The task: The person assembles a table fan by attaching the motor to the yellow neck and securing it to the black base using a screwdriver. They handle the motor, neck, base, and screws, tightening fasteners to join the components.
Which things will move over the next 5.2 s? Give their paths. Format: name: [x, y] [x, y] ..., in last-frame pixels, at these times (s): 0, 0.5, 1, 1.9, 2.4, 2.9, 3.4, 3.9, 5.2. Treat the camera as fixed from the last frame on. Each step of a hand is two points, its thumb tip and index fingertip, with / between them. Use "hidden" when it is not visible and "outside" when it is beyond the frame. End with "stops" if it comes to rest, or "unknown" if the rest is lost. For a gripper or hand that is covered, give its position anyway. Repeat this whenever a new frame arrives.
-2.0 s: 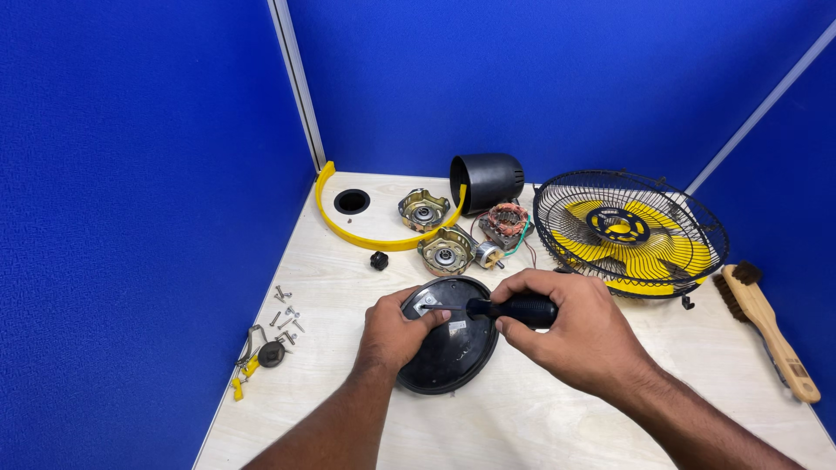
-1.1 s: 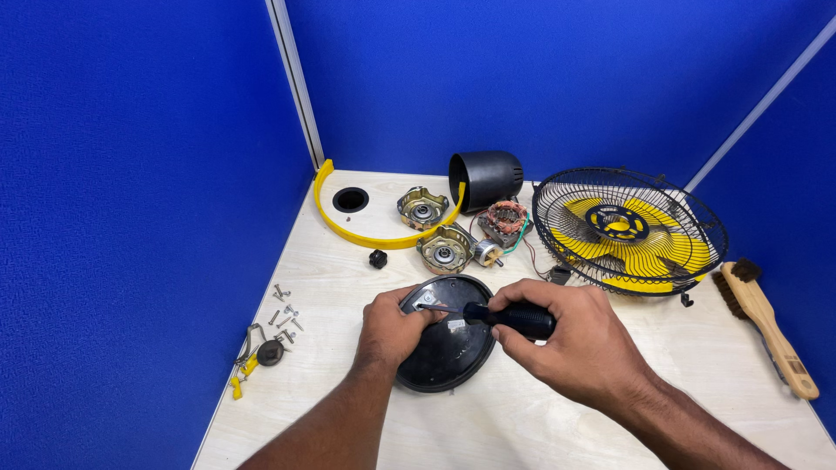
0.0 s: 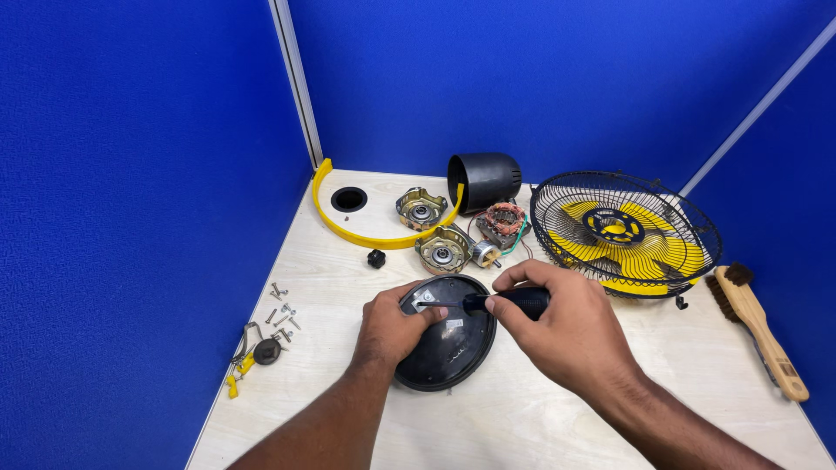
black-handled screwdriver: [487, 303] [481, 311] [493, 316] [482, 296] [472, 282] [473, 281] [462, 281] [464, 276] [472, 256]
right hand: [490, 304]/[505, 293] [489, 327]/[483, 294] [512, 317]/[513, 299] [498, 311]/[486, 270] [485, 298]/[483, 242] [492, 289]/[496, 221] [480, 290]/[465, 239] [486, 277]/[467, 231] [501, 243]/[496, 205]

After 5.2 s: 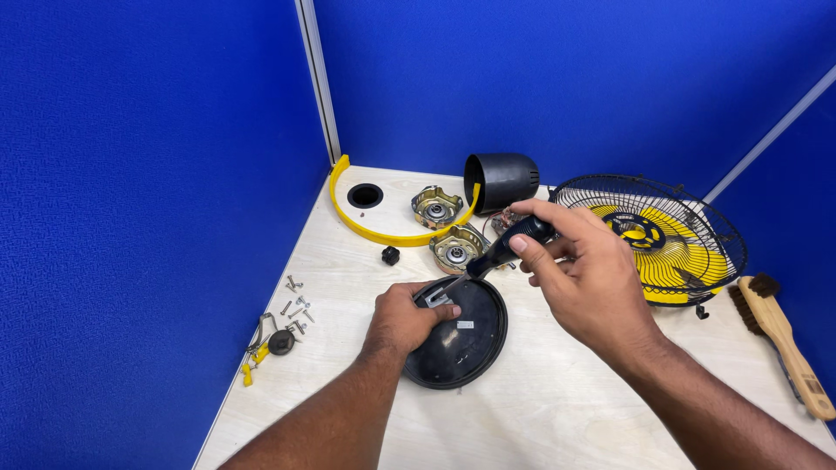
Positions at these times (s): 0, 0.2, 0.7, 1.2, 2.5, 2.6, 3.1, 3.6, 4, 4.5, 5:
black-handled screwdriver: [490, 258] [486, 260] [481, 268] [479, 267] [490, 291] [495, 289] [502, 292] [499, 295] [498, 301] [499, 302] [486, 299]
right hand: [520, 246]/[515, 207] [527, 251]/[500, 208] [500, 259]/[496, 221] [504, 260]/[483, 200] [507, 286]/[489, 268] [503, 292]/[489, 238] [522, 297]/[533, 266] [513, 304]/[512, 279] [519, 291]/[531, 277] [511, 321]/[505, 280] [497, 318]/[483, 279]

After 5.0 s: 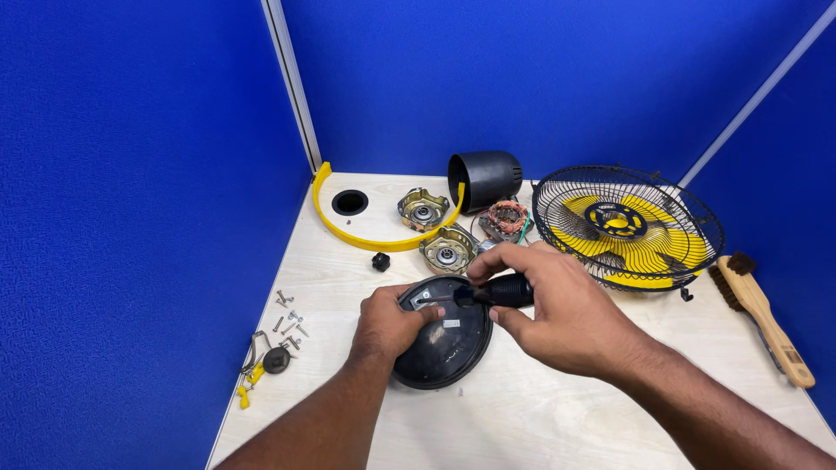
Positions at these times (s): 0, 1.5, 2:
black-handled screwdriver: [477, 295] [523, 291] [533, 313]
left hand: [444, 316]/[431, 295] [440, 317]/[425, 294] [432, 339]/[416, 285]
right hand: [489, 313]/[473, 276] [547, 320]/[548, 296] [541, 342]/[538, 310]

